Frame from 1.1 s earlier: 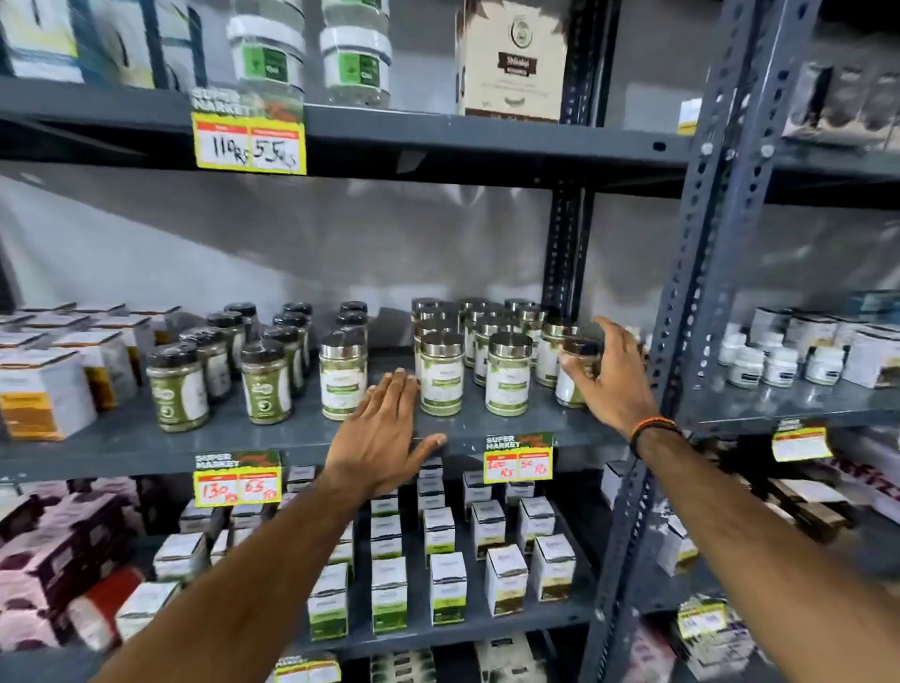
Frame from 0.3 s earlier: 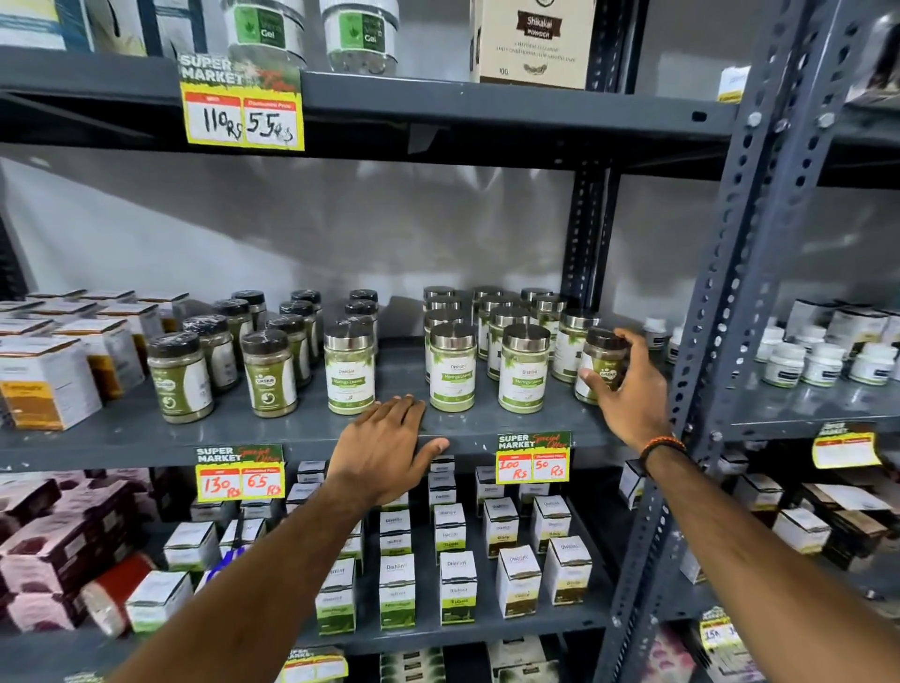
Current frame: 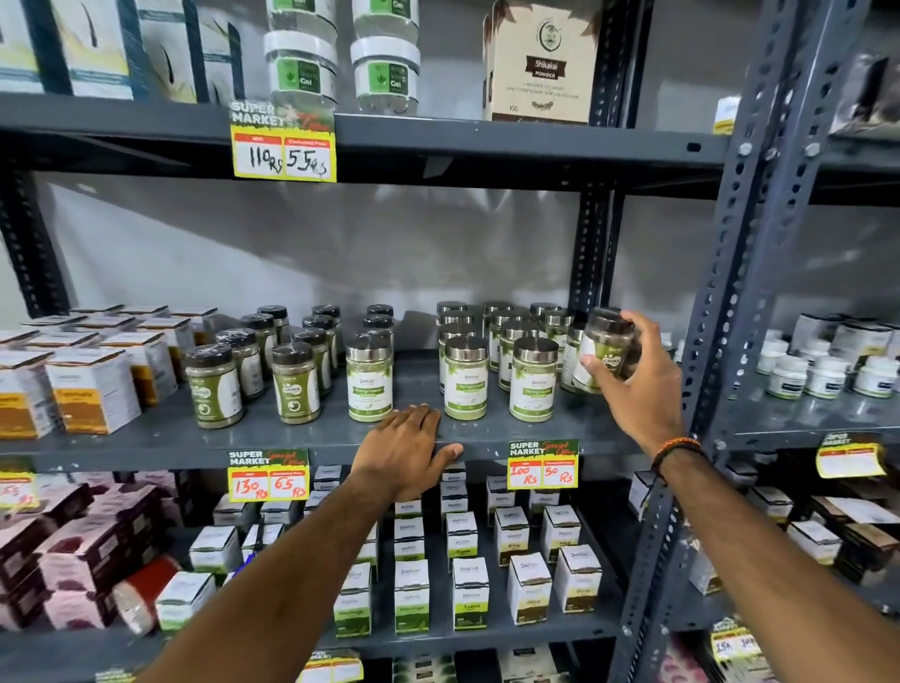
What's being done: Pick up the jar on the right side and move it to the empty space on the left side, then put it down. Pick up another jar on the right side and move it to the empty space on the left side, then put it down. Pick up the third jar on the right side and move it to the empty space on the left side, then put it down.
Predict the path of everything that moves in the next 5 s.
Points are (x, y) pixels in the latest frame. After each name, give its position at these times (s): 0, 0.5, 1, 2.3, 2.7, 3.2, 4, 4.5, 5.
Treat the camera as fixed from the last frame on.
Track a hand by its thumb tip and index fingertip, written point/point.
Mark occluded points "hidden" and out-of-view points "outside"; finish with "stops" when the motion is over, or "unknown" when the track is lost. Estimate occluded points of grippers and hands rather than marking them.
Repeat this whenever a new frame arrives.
green jar with black lid: (602, 351) (439, 323) (315, 385) (320, 396) stops
white-labelled jar with silver lid: (370, 377) (370, 377) (370, 377) (368, 375) (371, 373) (425, 325) (603, 381) stops
left hand: (459, 442)/(435, 408) (373, 362)/(354, 321) (164, 416)/(138, 374) (179, 442)/(168, 416) (178, 442)/(166, 417) (236, 358)/(222, 317) (449, 437)/(420, 403) stops
right hand: (584, 358)/(624, 314) (422, 332)/(460, 272) (296, 398)/(327, 337) (349, 399)/(380, 333) (357, 395)/(382, 333) (409, 348)/(448, 281) (593, 396)/(621, 342) (567, 408)/(621, 382) (571, 411)/(607, 399)

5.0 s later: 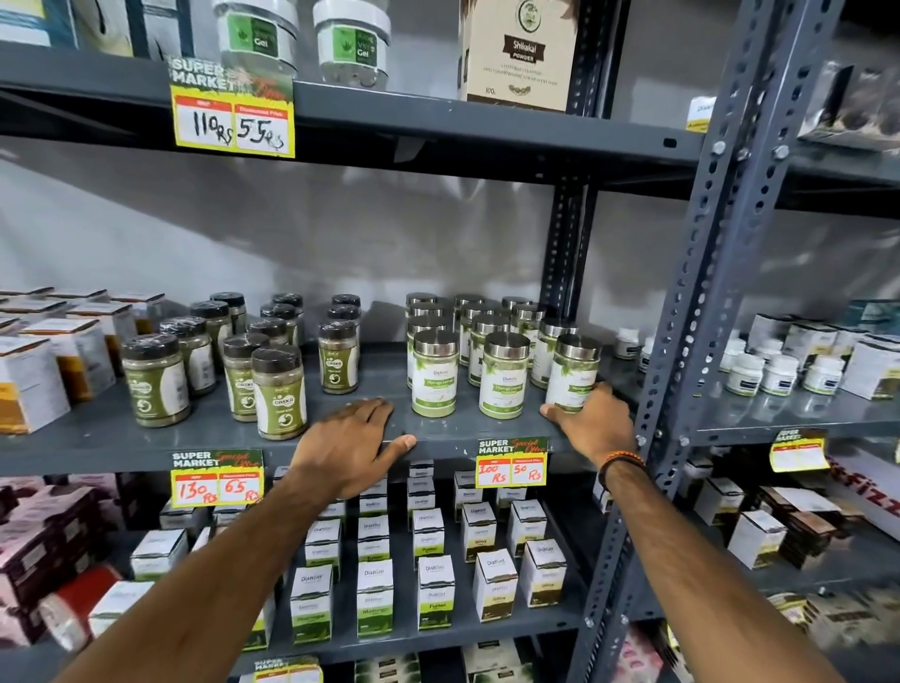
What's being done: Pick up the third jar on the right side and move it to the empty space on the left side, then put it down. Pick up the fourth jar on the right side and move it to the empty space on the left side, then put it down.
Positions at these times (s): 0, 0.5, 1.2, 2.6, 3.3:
green jar with black lid: (278, 391) (278, 391) (278, 391) (286, 387) (329, 376)
left hand: (413, 435)/(387, 400) (412, 436)/(386, 400) (415, 442)/(390, 400) (137, 426)/(123, 410) (139, 428)/(125, 408)
right hand: (541, 408)/(577, 396) (536, 403)/(572, 400) (549, 401)/(593, 385) (261, 424)/(305, 381) (303, 419)/(341, 396)

